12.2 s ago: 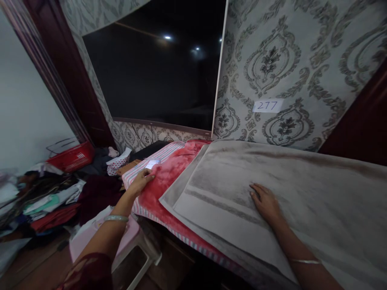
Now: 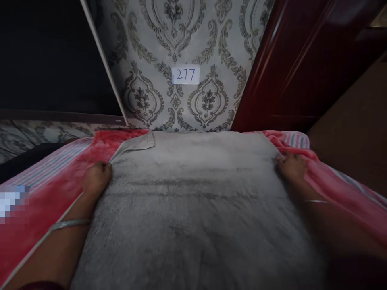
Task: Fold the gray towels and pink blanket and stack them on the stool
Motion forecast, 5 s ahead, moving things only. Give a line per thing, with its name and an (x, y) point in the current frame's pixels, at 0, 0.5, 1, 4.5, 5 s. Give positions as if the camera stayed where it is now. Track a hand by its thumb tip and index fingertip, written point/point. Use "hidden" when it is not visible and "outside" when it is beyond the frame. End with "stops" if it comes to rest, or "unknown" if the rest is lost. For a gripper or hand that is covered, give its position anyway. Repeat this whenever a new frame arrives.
gray towel with striped border: (193, 197) (196, 196) (192, 194) (189, 207) (177, 195)
left hand: (111, 164)/(107, 167) (129, 154)/(125, 153) (134, 146)/(132, 141) (106, 183)/(110, 180) unknown
right hand: (277, 157)/(281, 154) (204, 168)/(201, 161) (214, 166)/(211, 158) (308, 188)/(301, 182) (327, 189)/(313, 183)

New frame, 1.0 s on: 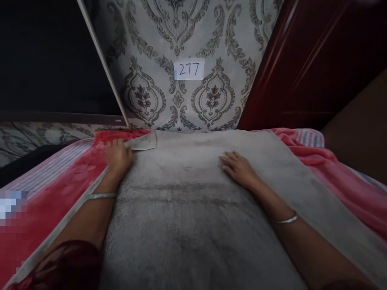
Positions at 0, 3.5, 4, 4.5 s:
gray towel with striped border: (197, 197) (194, 214) (181, 198) (193, 215)
left hand: (135, 147)/(133, 142) (104, 188)/(109, 185) unknown
right hand: (220, 168)/(216, 159) (327, 193)/(319, 186) (352, 195)/(333, 187) (350, 196)/(336, 189)

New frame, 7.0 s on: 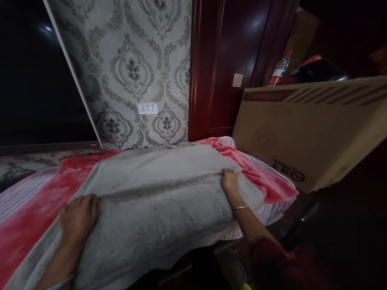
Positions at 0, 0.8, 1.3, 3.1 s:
gray towel with striped border: (163, 201) (164, 222) (170, 199) (165, 205)
right hand: (225, 174)/(222, 171) (275, 166)/(267, 158) (240, 133)/(237, 129) (229, 155)/(228, 151)

